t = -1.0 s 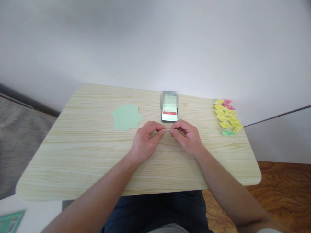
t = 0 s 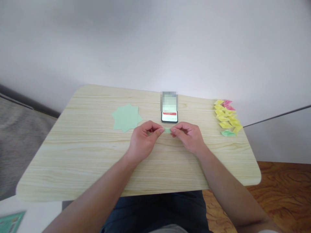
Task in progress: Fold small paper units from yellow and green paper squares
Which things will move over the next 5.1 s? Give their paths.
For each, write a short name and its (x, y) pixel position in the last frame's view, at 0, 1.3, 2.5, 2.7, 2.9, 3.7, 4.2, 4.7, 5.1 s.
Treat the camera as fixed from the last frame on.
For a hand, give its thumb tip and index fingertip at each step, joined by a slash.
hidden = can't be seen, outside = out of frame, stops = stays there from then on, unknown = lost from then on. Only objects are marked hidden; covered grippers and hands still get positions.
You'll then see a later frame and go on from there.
left hand: (164, 129)/(162, 131) (163, 128)/(162, 125) (166, 133)/(165, 130) (165, 132)/(165, 129) (165, 132)/(164, 129) (164, 132)/(164, 130) (165, 133)/(165, 131) (161, 132)/(165, 132) (162, 134)/(166, 136)
right hand: (172, 130)/(172, 133) (174, 126)/(177, 136) (170, 132)/(170, 132) (171, 132)/(170, 132) (171, 132)/(170, 134) (172, 133)/(171, 131) (172, 134)/(170, 130) (174, 135)/(172, 130) (175, 135)/(171, 135)

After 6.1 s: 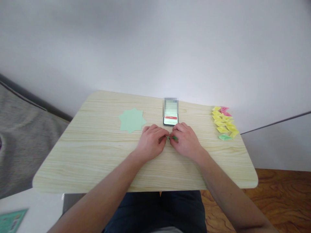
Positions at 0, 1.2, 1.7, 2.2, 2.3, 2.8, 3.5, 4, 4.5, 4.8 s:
small folded green paper unit: (170, 137) (175, 137) (244, 144) (234, 141) (233, 143) (234, 141) (236, 141) (232, 139) (236, 140) (237, 141)
left hand: (164, 138)/(169, 138) (167, 138)/(171, 135) (167, 138)/(170, 130) (168, 137)/(170, 131) (167, 137)/(169, 131) (167, 136)/(169, 131) (165, 135)/(167, 129) (152, 135)/(154, 129) (149, 130)/(150, 125) (125, 117)/(124, 111)
right hand: (172, 138)/(171, 139) (184, 139)/(181, 139) (241, 142)/(237, 140) (244, 145)/(239, 143) (243, 146)/(238, 144) (243, 144)/(237, 142) (247, 147)/(246, 136) (239, 144)/(237, 139) (241, 145)/(239, 141) (242, 148)/(244, 141)

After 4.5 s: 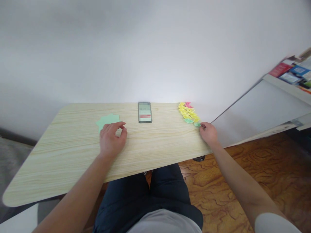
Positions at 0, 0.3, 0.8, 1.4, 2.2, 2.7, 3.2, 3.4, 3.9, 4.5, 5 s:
green paper square: (109, 122) (109, 122) (108, 124) (108, 124) (109, 125) (110, 125) (129, 133) (137, 135) (145, 144) (143, 143) (142, 147)
left hand: (124, 128)/(125, 124) (100, 122)/(99, 117) (109, 132)/(108, 126) (110, 132)/(109, 127) (106, 126)/(107, 126) (109, 127)/(110, 128) (127, 136)/(125, 132) (134, 136)/(134, 136) (133, 153)/(138, 141) (140, 151)/(143, 151) (134, 155)/(138, 151)
right hand: (201, 127)/(200, 125) (202, 129)/(202, 123) (133, 133)/(129, 130) (119, 131)/(117, 127) (117, 131)/(115, 124) (120, 131)/(114, 126) (137, 130)/(137, 132) (146, 133)/(148, 137) (150, 136)/(150, 139) (151, 150)/(149, 143) (150, 149)/(149, 147)

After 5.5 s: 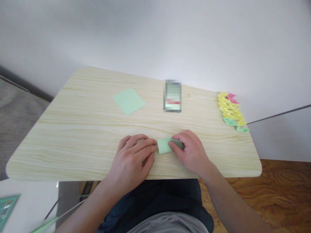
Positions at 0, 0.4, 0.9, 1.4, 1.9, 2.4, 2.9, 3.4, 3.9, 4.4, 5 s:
green paper square: (164, 145) (164, 146) (164, 146) (164, 145) (166, 143) (167, 144) (167, 143) (168, 144) (170, 144) (171, 144) (172, 143)
left hand: (153, 153)/(160, 147) (153, 156)/(164, 149) (153, 160)/(164, 152) (157, 158)/(166, 151) (163, 151)/(167, 147) unknown
right hand: (172, 144)/(172, 142) (171, 143)/(171, 142) (170, 142)/(171, 141) (171, 142)/(171, 139) (174, 141)/(175, 130) (177, 141)/(177, 132) (179, 141)/(178, 131) (181, 143)/(177, 138) (177, 149)/(178, 140) (185, 147)/(181, 143) (179, 148)/(175, 146)

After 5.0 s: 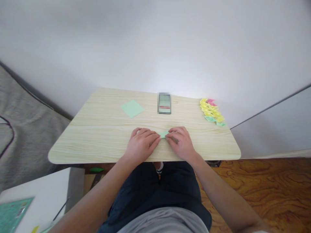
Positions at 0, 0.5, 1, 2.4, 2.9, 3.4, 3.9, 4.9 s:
green paper square: (164, 135) (166, 126) (165, 119) (159, 116) (162, 116) stops
left hand: (159, 140)/(160, 137) (162, 124)/(162, 126) (162, 118)/(162, 115) (155, 114)/(153, 113) (160, 116)/(158, 117) stops
right hand: (169, 138)/(166, 137) (170, 122)/(170, 123) (167, 116)/(167, 117) (162, 123)/(159, 113) (163, 117)/(162, 119) (162, 118)/(164, 121) (162, 116)/(164, 117) (162, 117)/(165, 118)

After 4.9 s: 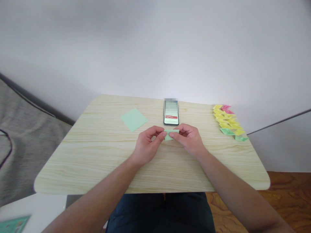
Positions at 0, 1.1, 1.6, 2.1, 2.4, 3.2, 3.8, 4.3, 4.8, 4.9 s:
left hand: (166, 134)/(166, 134) (166, 136)/(165, 135) (165, 136)/(164, 136) (166, 137)/(164, 139) (166, 137)/(164, 139) (167, 137)/(165, 138) (167, 135)/(165, 138) (167, 136)/(164, 141) (166, 134)/(165, 139) (167, 135)/(166, 140)
right hand: (170, 135)/(173, 135) (171, 134)/(171, 133) (170, 137)/(171, 137) (170, 136)/(170, 136) (170, 136)/(171, 136) (171, 136)/(171, 136) (172, 133)/(173, 134) (173, 131)/(173, 134) (175, 128)/(174, 132) (175, 128)/(175, 131)

